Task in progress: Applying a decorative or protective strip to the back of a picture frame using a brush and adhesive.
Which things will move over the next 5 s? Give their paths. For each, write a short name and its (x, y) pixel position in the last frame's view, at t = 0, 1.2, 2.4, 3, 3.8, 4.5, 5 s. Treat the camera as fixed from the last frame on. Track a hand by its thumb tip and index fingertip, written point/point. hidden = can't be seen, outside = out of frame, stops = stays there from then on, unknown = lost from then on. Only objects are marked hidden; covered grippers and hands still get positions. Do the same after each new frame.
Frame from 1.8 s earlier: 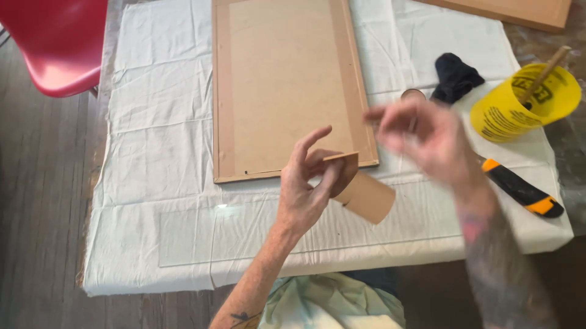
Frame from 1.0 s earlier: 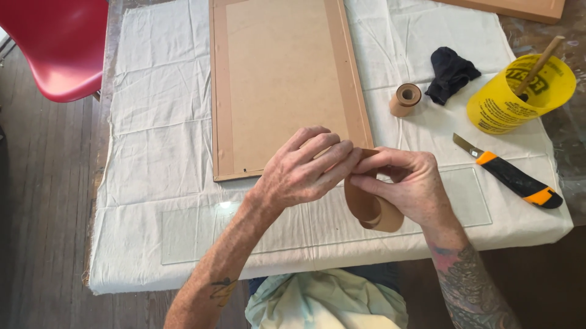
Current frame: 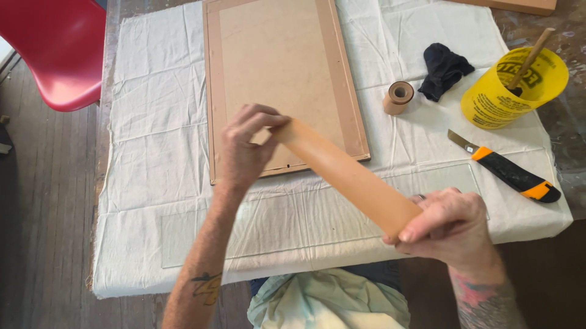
brown paper tape strip: (348, 176) (389, 219) (343, 194) (307, 211) (303, 208) stops
foam brush with wooden handle: (528, 62) (528, 62) hidden hidden (530, 62) (541, 80) hidden
left hand: (281, 125)/(287, 119) (371, 156)/(386, 133) (213, 190)/(210, 182) (199, 215)/(213, 206) (520, 121)/(494, 52) (516, 129)/(517, 69) (520, 159)/(495, 87)
right hand: (393, 250)/(406, 237) (368, 184)/(382, 174) (458, 193)/(457, 175) (379, 204)/(380, 188) (513, 58)/(536, 67) (526, 80)/(555, 83) unknown

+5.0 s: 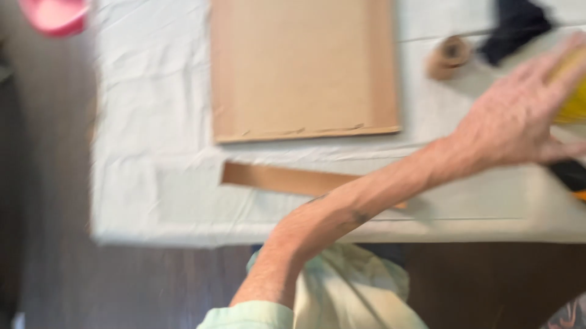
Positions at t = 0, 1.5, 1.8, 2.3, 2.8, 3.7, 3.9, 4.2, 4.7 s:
brown paper tape strip: (309, 184) (323, 186) (316, 190) (312, 186) stops
foam brush with wooden handle: hidden (232, 197) (270, 194) (377, 191) (454, 184) (460, 199) (488, 206) (340, 189) (413, 173)
left hand: (583, 150)/(585, 51) (237, 194)/(238, 189) (240, 196)/(237, 188) (237, 199)/(238, 190) (236, 200)/(238, 192) (237, 197)/(236, 191) (235, 199)/(236, 190) (236, 197)/(237, 190) (294, 218)/(288, 201)

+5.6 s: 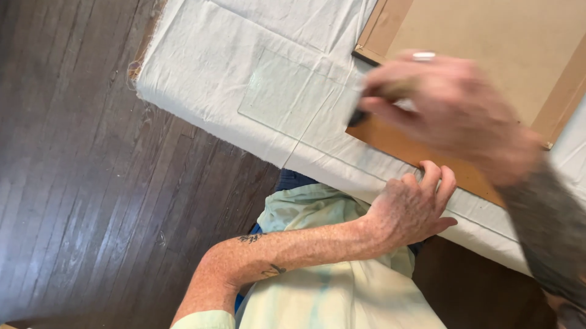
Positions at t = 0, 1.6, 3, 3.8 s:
brown paper tape strip: (449, 168) (455, 155) (465, 165) (481, 86)
left hand: (454, 223)/(439, 170) (439, 164)/(455, 157) (370, 142)/(390, 104) (381, 41)/(394, 7)
right hand: (364, 108)/(369, 101) outside (535, 205)/(546, 197) (553, 133)/(555, 134)

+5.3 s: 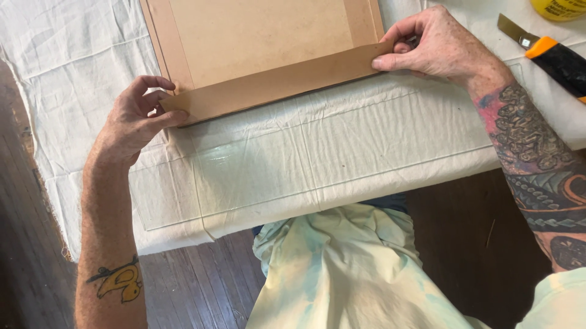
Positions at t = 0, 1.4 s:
right hand: (373, 66)/(380, 55) (391, 62)/(405, 38)

